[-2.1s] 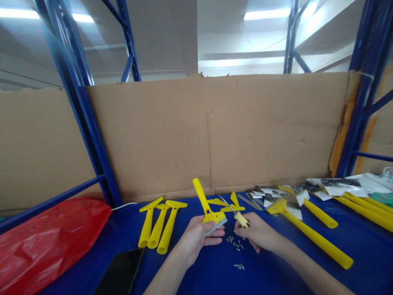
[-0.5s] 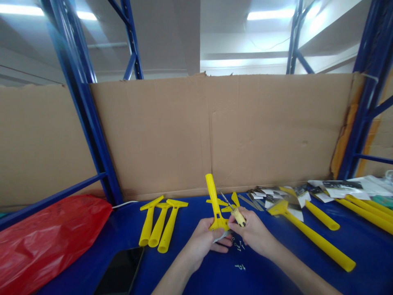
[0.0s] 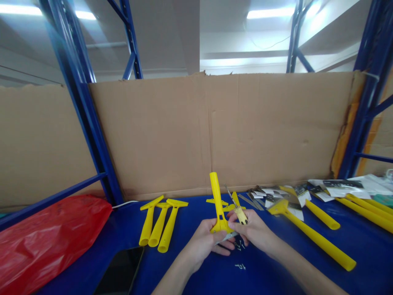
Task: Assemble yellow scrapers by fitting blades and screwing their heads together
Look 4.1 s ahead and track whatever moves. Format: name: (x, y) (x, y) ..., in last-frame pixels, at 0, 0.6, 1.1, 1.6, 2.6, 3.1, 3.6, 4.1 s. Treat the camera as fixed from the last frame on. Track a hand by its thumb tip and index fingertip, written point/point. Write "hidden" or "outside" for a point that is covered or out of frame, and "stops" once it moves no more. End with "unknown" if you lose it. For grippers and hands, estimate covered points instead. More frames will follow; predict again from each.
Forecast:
yellow scraper with blade: (218, 203) (219, 204) (218, 202) (216, 200) (202, 199) stops
yellow and black screwdriver: (241, 215) (240, 217) (239, 216) (241, 213) (250, 223) (248, 224) (246, 221) (244, 219)
left hand: (232, 229)/(232, 227) (234, 231)/(233, 227) (232, 229)/(232, 227) (231, 228)/(232, 223) (213, 218)/(214, 214) stops
right hand: (227, 221)/(231, 223) (227, 225)/(231, 225) (228, 226)/(231, 224) (227, 218)/(233, 217) (256, 227)/(250, 221) (254, 229)/(247, 224) unknown

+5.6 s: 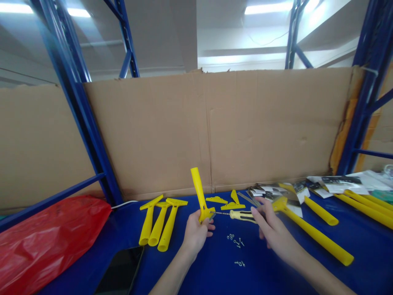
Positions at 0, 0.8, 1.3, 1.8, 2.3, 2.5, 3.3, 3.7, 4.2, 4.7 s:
right hand: (251, 207)/(251, 201) (250, 209)/(250, 197) (252, 208)/(256, 193) (250, 209)/(254, 194) (251, 208)/(249, 198) (251, 209)/(255, 193) (250, 208)/(249, 202) (253, 205)/(255, 194) (250, 212)/(249, 199) (252, 208)/(255, 195)

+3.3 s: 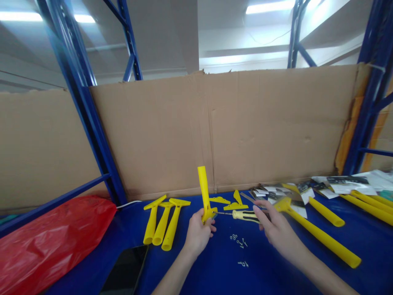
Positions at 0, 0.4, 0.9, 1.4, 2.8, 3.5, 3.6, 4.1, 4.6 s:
right hand: (253, 208)/(252, 202) (256, 205)/(257, 194) (252, 213)/(252, 199) (255, 209)/(258, 195) (253, 213)/(252, 201) (252, 217)/(253, 203) (252, 219)/(251, 209) (250, 217)/(249, 207) (252, 214)/(252, 209)

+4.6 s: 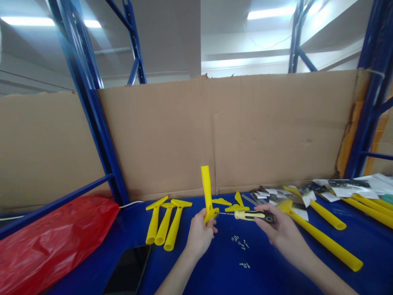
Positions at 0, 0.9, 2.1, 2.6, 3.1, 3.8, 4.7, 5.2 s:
yellow scraper with blade: (208, 195) (209, 196) (225, 192) (232, 218) (284, 203) (311, 214) stops
yellow and black screwdriver: (246, 216) (247, 217) (255, 220) stops
yellow scraper handle: (176, 223) (176, 223) (176, 223) (176, 223) (177, 213) (196, 219) (208, 241) (209, 242)
left hand: (212, 218)/(215, 214) (212, 220)/(216, 215) (213, 204)/(210, 208) (210, 197)/(213, 203) (181, 218)/(181, 210) (203, 203)/(199, 202) (223, 206)/(212, 210) (211, 209)/(211, 209)
right hand: (253, 216)/(253, 211) (257, 215)/(256, 200) (261, 223)/(257, 221) (250, 228)/(239, 211) (296, 212)/(289, 213) (268, 205)/(258, 205) (244, 201)/(243, 200) (243, 207)/(241, 201)

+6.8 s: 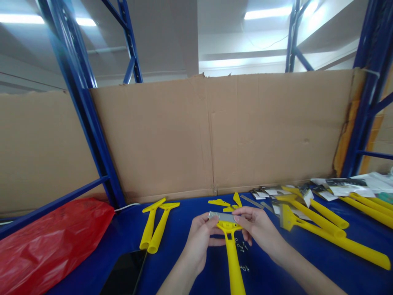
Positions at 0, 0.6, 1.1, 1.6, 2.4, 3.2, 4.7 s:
yellow scraper handle: (232, 254) (223, 249) (223, 249) (224, 252) (230, 254) (234, 253) (234, 254)
metal scraper blade: (222, 217) (215, 211) (217, 212) (218, 214) (208, 216) (211, 215) hidden
small yellow clamp plate: (237, 198) (237, 198) (237, 198) (237, 189) (223, 215) (224, 215) (226, 217)
left hand: (221, 213)/(224, 216) (208, 210)/(211, 210) (208, 211)/(211, 211) (210, 213)/(215, 213) (216, 218)/(220, 213) (218, 213)/(221, 214) (220, 215)/(218, 208)
right hand: (231, 216)/(231, 215) (249, 207)/(247, 206) (235, 195)/(236, 191) (235, 193)/(235, 196) (228, 204)/(229, 210) (228, 210)/(229, 212) (227, 219)/(223, 210)

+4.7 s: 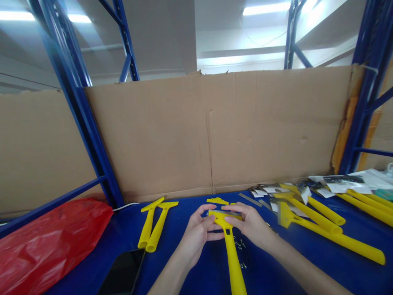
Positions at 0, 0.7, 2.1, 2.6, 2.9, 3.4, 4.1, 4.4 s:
yellow scraper handle: (232, 252) (245, 241) (244, 245) (243, 245) (244, 246) (264, 233) (206, 189) (206, 194)
metal scraper blade: hidden (227, 196) (223, 203) (220, 205) (220, 206) (230, 208) (220, 211) (221, 214)
small yellow clamp plate: (223, 216) (227, 201) (226, 208) (223, 210) (223, 210) (230, 214) (217, 206) (217, 209)
left hand: (218, 213)/(215, 206) (216, 210)/(214, 204) (215, 211)/(215, 212) (217, 214)/(211, 207) (218, 216)/(213, 207) (219, 220)/(229, 214) (214, 213)/(212, 213) (213, 218)/(215, 217)
right hand: (224, 217)/(221, 208) (230, 204)/(229, 213) (225, 211)/(224, 221) (223, 213)/(222, 223) (223, 213)/(223, 223) (232, 208)/(234, 221) (236, 229)/(238, 233) (246, 245)/(246, 246)

